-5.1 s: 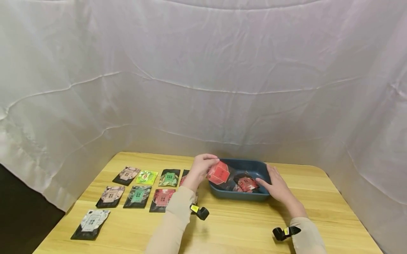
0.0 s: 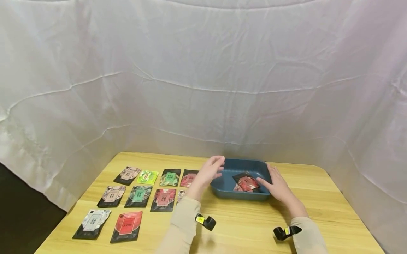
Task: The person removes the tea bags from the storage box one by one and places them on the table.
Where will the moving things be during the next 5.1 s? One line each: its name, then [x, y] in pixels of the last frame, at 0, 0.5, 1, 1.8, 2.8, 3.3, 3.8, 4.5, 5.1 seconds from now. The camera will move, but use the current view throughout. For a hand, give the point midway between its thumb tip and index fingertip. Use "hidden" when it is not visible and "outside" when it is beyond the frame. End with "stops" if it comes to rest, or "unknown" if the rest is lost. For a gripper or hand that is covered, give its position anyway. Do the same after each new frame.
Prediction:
dark red patterned tea bag: [246, 182] [246, 182] [246, 182] [253, 184] [255, 183] [253, 180] [242, 176] [225, 170] [203, 176]
left hand: [225, 158] [234, 165] [236, 167] [245, 171] [252, 180] [248, 179] [236, 172] [217, 170] [195, 177]

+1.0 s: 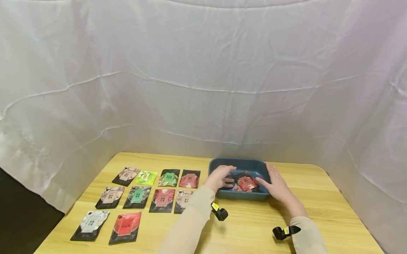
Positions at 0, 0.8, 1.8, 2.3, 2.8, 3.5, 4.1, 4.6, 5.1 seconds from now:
dark red patterned tea bag: [246, 183] [252, 184] [254, 183] [253, 180] [242, 176] [224, 170] [202, 177] [175, 199] [157, 224]
left hand: [235, 167] [244, 171] [251, 180] [247, 179] [235, 172] [216, 170] [194, 178] [167, 195] [151, 217]

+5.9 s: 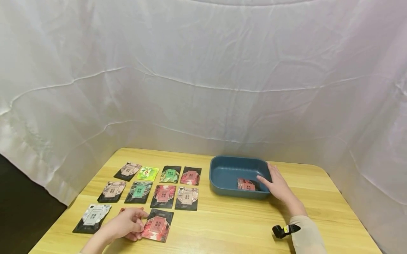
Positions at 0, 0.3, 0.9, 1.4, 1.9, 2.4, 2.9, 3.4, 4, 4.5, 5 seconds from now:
left hand: [147, 223] [146, 220] [167, 197] [195, 182] [228, 170] [241, 168] [241, 173] [241, 173] [246, 176] [247, 176] [239, 172]

